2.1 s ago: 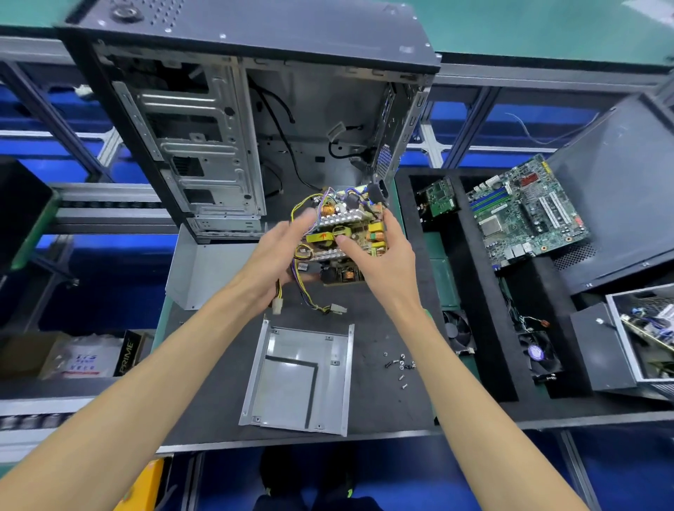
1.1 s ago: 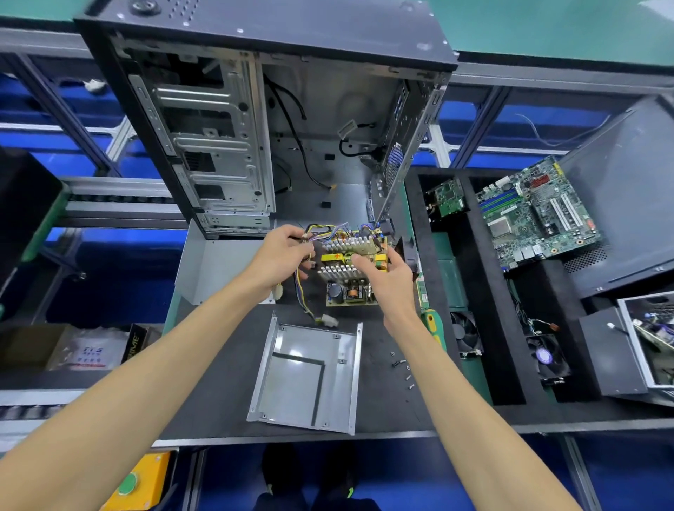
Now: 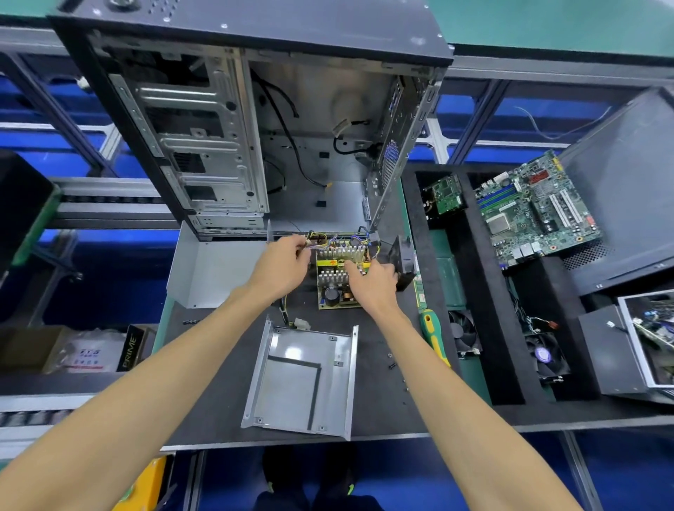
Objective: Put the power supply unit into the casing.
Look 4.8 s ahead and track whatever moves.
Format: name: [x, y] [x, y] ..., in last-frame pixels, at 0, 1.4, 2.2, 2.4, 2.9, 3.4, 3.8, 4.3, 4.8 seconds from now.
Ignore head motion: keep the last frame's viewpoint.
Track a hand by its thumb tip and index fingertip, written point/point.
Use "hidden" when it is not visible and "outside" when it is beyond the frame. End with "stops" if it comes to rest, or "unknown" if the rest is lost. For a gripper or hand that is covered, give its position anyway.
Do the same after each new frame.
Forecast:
gray metal power supply tray with vented sides: [302, 380] [302, 380] [302, 380] [302, 380] [302, 380] [302, 385] [323, 383] [307, 375] [302, 384]
left hand: [304, 246]/[306, 249] [299, 256]/[314, 258] [348, 245]/[344, 244] [349, 254]/[352, 245] [345, 269]/[358, 255] [292, 326]/[286, 315] [251, 344]/[272, 344] [259, 347]/[261, 347] [290, 325]/[277, 317]
right hand: [349, 260]/[369, 266] [358, 263]/[348, 261] [362, 232]/[359, 228] [363, 247]/[354, 242] [365, 253]/[360, 251] [339, 347]/[381, 353] [343, 338]/[363, 332] [302, 315]/[305, 314] [322, 296]/[318, 303]

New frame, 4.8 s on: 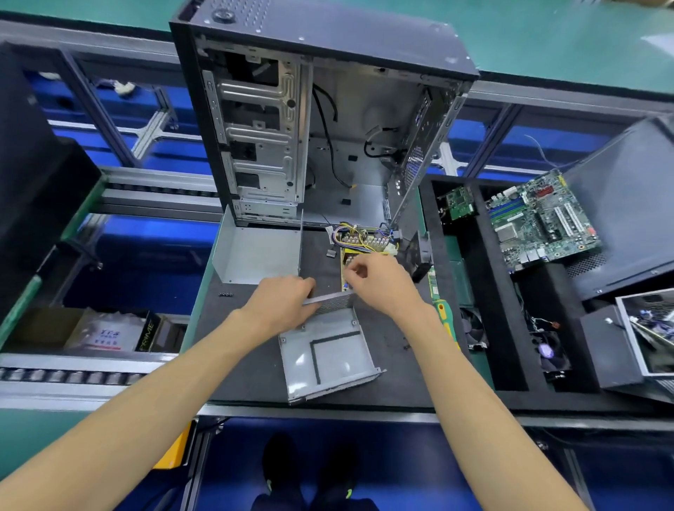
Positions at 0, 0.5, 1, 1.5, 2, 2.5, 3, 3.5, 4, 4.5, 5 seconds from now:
gray metal power supply tray with vented sides: [327, 351] [331, 333] [327, 331] [320, 328] stops
left hand: [319, 299]/[306, 292] [292, 309]/[296, 286] [297, 293]/[284, 268] [411, 340]/[418, 330] [419, 341]/[412, 325] [443, 345]/[431, 331] [427, 347]/[425, 345] [422, 355]/[427, 349] [424, 355]/[427, 348] [426, 352]/[420, 351] [425, 368]/[418, 364]
right hand: [351, 272]/[346, 279] [366, 306]/[380, 322] [370, 294]/[370, 307] [438, 309]/[445, 307] [445, 333]/[454, 327] [444, 331]/[454, 326] [445, 330]/[453, 327] [445, 331]/[453, 327] [445, 335]/[452, 327] stops

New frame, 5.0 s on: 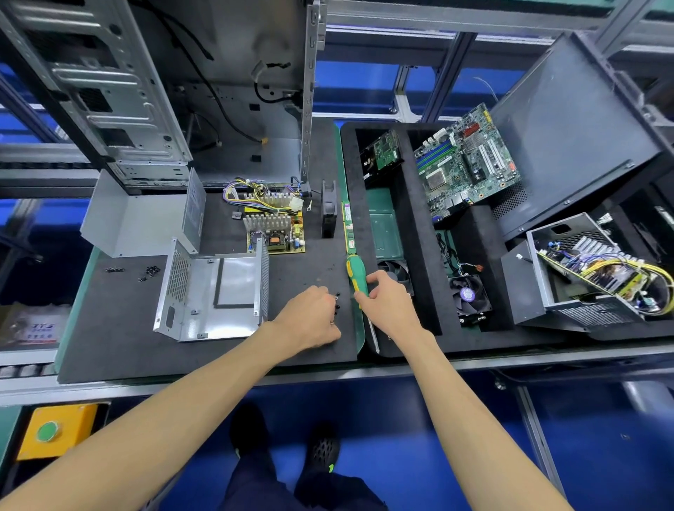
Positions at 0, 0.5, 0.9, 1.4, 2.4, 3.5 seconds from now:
green and yellow screwdriver: [358, 275] [358, 275] [358, 275] [358, 273] [322, 246] outside
left hand: [333, 324]/[325, 321] [326, 336]/[321, 335] [329, 317]/[324, 316] [324, 279]/[319, 279] [266, 266]/[279, 264] outside
right hand: [356, 291]/[366, 280] [356, 290]/[366, 280] [357, 280]/[369, 277] [358, 268]/[366, 255] [318, 254]/[332, 245] outside

